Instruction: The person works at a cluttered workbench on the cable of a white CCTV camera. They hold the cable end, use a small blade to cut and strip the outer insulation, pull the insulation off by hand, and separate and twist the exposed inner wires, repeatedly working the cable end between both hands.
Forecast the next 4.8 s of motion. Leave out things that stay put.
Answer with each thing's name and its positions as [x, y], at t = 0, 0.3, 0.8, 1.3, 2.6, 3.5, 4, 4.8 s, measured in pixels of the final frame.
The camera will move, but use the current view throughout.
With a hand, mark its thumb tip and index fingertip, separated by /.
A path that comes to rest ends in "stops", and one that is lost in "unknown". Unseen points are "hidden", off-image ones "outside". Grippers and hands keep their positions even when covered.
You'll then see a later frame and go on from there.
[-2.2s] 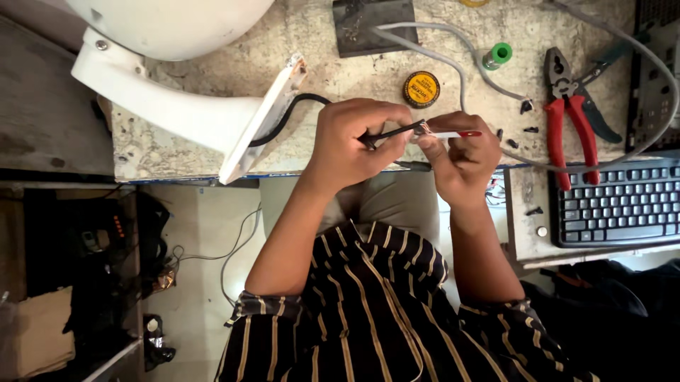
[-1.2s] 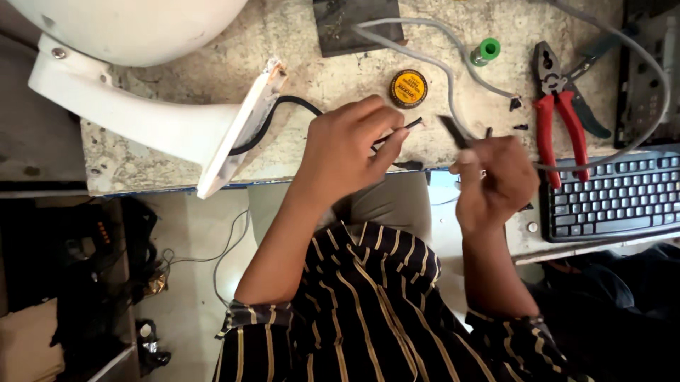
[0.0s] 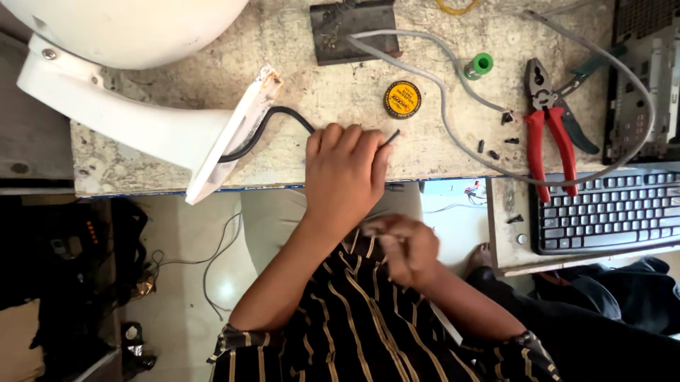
black camera cable: [302, 120] [305, 118] [308, 117] [310, 118] [320, 124] [316, 126] [317, 127] [323, 127]
small knife with red and white handle: [380, 232] [422, 180] [415, 177] [412, 177] [433, 200] [427, 188] [421, 179] [428, 186]
left hand: [390, 148]/[381, 144] [393, 157]/[386, 149] [392, 157]/[388, 148] [393, 159]/[391, 144] [406, 164]/[406, 154] [403, 164]/[401, 154] stops
right hand: [380, 227]/[387, 222] [419, 179]/[425, 176] [413, 174]/[416, 171] [412, 174]/[414, 171] [419, 185]/[423, 179] [416, 180]/[421, 177] [413, 174]/[419, 174] [421, 183]/[427, 184]

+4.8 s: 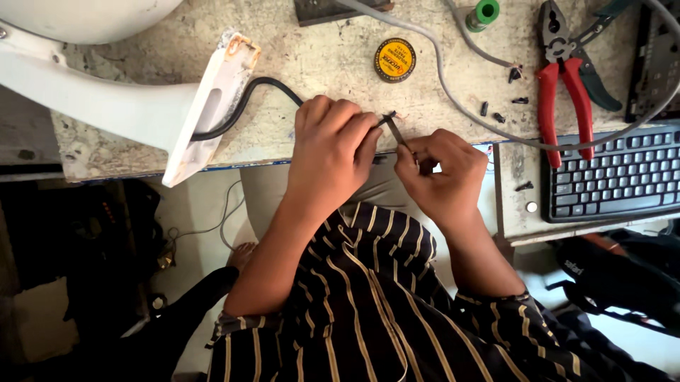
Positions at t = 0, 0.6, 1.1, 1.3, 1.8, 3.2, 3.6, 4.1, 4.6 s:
small knife with red and white handle: [409, 152] [420, 139] [417, 142] [410, 145] [405, 148] [398, 144] [397, 145] [392, 137] [386, 134]
left hand: [378, 133]/[375, 117] [383, 126]/[380, 113] [384, 129]/[381, 120] [380, 131]/[378, 118] [381, 130]/[378, 117] [374, 126]/[370, 114] [374, 126]/[370, 114] [371, 134]/[369, 120] [367, 146]/[368, 126]
right hand: [402, 149]/[408, 149] [420, 140]/[426, 143] [416, 142]/[422, 145] [410, 144]/[416, 147] [404, 147]/[408, 146] [397, 144]/[401, 144] [396, 144]/[400, 143] [388, 139]/[393, 137] [384, 136]/[389, 138]

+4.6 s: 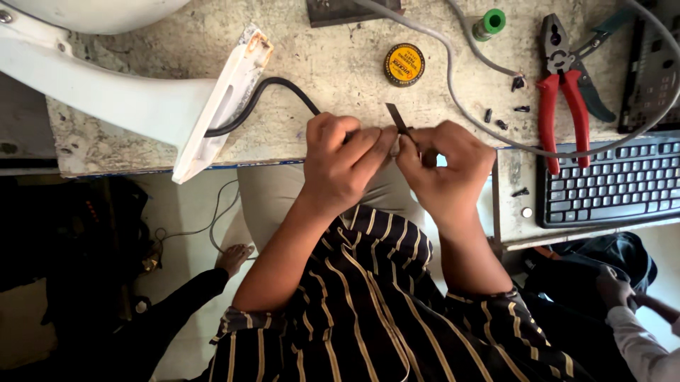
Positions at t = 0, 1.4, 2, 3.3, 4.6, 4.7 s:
black camera cable: [302, 95] [299, 91] [297, 88] [290, 87] [297, 82] [298, 82]
small knife with red and white handle: [408, 137] hidden hidden [542, 56] stops
left hand: [387, 149]/[391, 128] [370, 129]/[374, 125] [368, 129]/[372, 136] [378, 132]/[379, 124] [386, 136]/[383, 122] [381, 134]/[381, 118]
right hand: [405, 138]/[411, 141] [391, 141]/[394, 142] [390, 143]/[393, 145] [440, 108]/[436, 102] [409, 136]/[413, 132] [407, 141]/[409, 135]

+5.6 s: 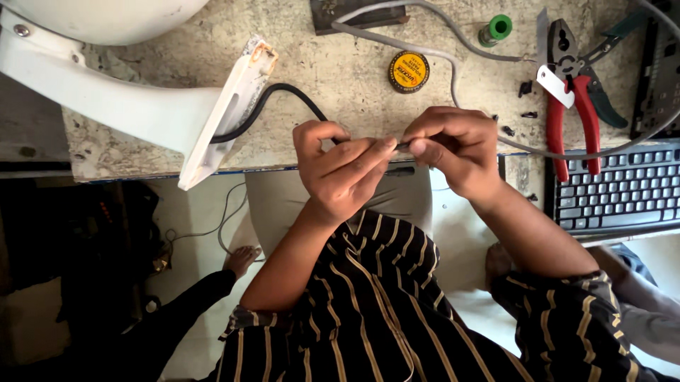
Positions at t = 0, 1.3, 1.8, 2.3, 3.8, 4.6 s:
black camera cable: [308, 101] [311, 101] [303, 88] [305, 92] [296, 78] [297, 81]
small knife with red and white handle: [545, 72] [545, 72] [545, 72] [545, 72] hidden [398, 143]
left hand: [392, 152]/[393, 138] [396, 158]/[399, 145] [388, 135]/[394, 124] [396, 144]/[395, 132] [394, 123]/[385, 114] [379, 131]/[378, 120]
right hand: [414, 145]/[409, 142] [413, 144]/[418, 139] [416, 136]/[413, 136] [416, 129]/[416, 133] [506, 124]/[528, 136] [409, 151]/[400, 142]

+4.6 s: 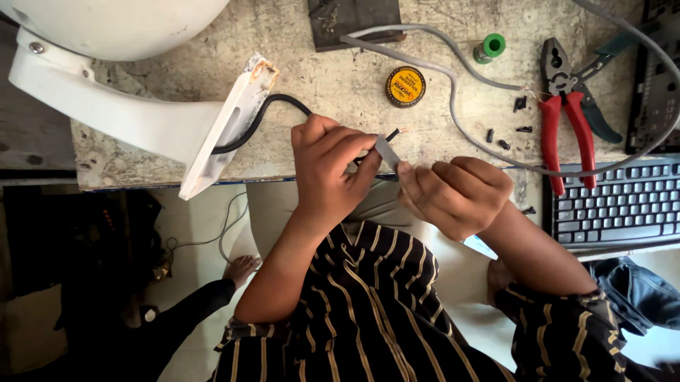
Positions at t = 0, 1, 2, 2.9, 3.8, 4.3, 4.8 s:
small knife with red and white handle: [397, 164] [395, 155] [386, 153] [388, 158] [385, 159] [382, 155] [410, 130]
right hand: [408, 173]/[399, 165] [411, 162]/[400, 152] [389, 160]/[398, 157] [395, 159]/[409, 187] [394, 160]/[393, 176] [390, 156]/[392, 175] [422, 132]/[415, 151]

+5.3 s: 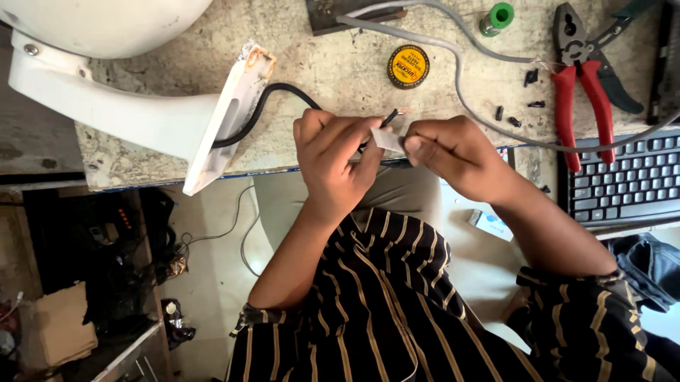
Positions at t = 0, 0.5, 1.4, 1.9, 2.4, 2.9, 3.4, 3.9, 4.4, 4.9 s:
small knife with red and white handle: [401, 144] [402, 138] [396, 136] [397, 139] [397, 136] [394, 140] [396, 135] [400, 126] [396, 138] [393, 133]
left hand: [380, 136]/[380, 119] [381, 135]/[377, 133] [380, 135]/[376, 129] [382, 135]/[384, 130] [384, 135]/[380, 127] [384, 137]/[379, 125] [381, 135]/[379, 124] [379, 138]/[375, 130] [377, 135]/[382, 125] [377, 133]/[376, 128]
right hand: [411, 143]/[420, 164] [411, 138]/[418, 160] [404, 136]/[409, 153] [408, 137]/[417, 160] [405, 135]/[410, 152] [404, 137]/[409, 154] [405, 135]/[412, 155] [408, 127]/[409, 142] [405, 138]/[414, 156] [402, 131]/[409, 148]

